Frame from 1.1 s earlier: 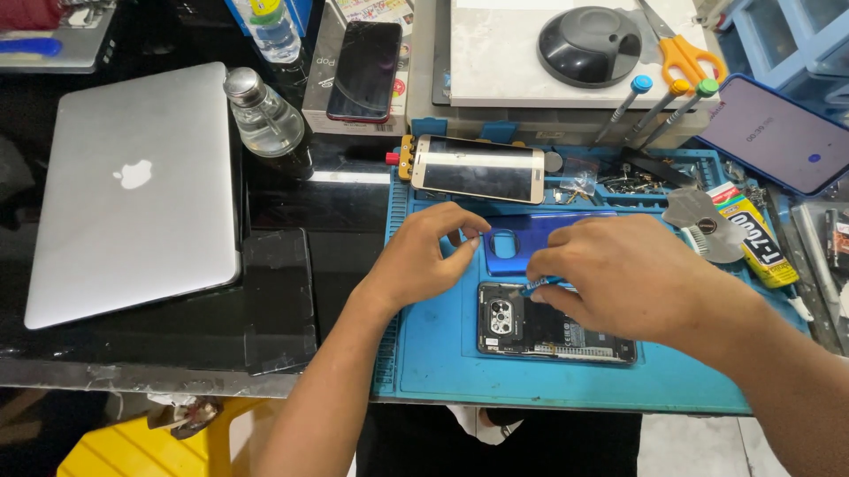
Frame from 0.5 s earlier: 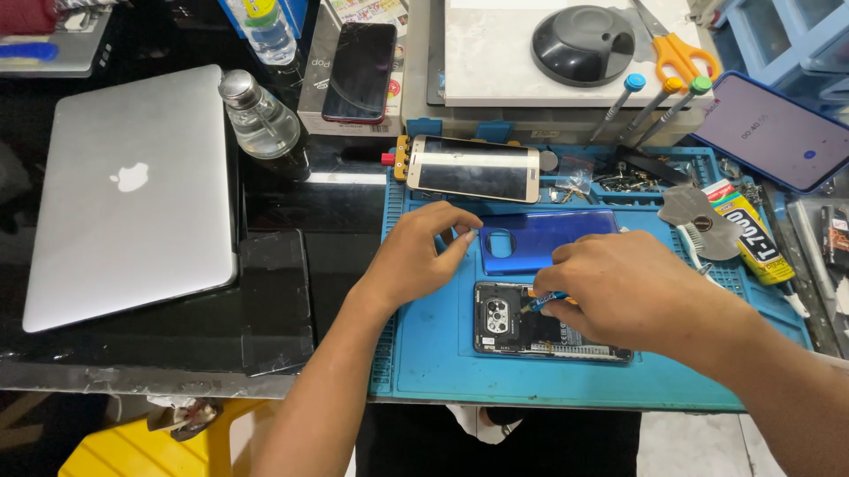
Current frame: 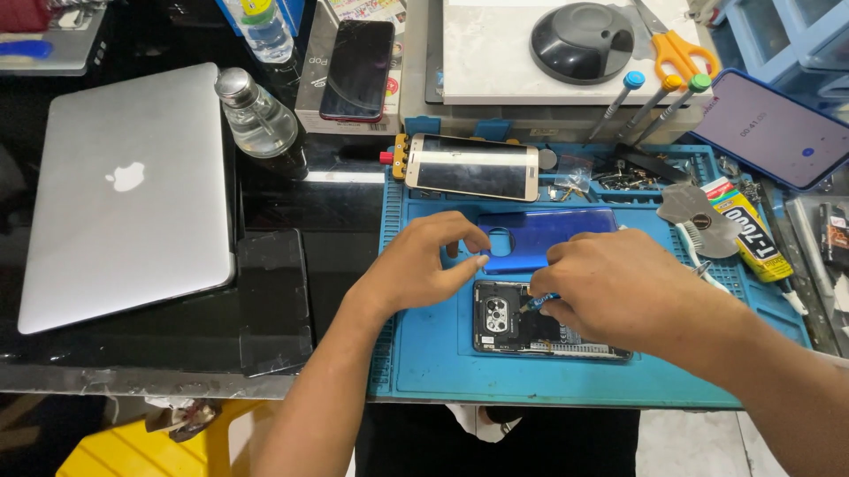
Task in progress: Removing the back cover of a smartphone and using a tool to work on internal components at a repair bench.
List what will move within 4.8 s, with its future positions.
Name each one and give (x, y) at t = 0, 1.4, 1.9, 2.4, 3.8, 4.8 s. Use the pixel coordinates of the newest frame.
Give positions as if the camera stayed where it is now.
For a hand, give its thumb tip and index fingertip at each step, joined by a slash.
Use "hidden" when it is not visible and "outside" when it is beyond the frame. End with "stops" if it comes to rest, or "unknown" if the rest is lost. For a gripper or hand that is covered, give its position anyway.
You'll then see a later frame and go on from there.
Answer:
left hand: (483, 260)/(489, 252) (455, 232)/(467, 220) (456, 226)/(469, 214) (453, 224)/(468, 212) stops
right hand: (551, 305)/(550, 303) (488, 267)/(504, 273) (492, 266)/(518, 283) (488, 268)/(506, 273) (483, 264)/(502, 266) (501, 272)/(508, 271)

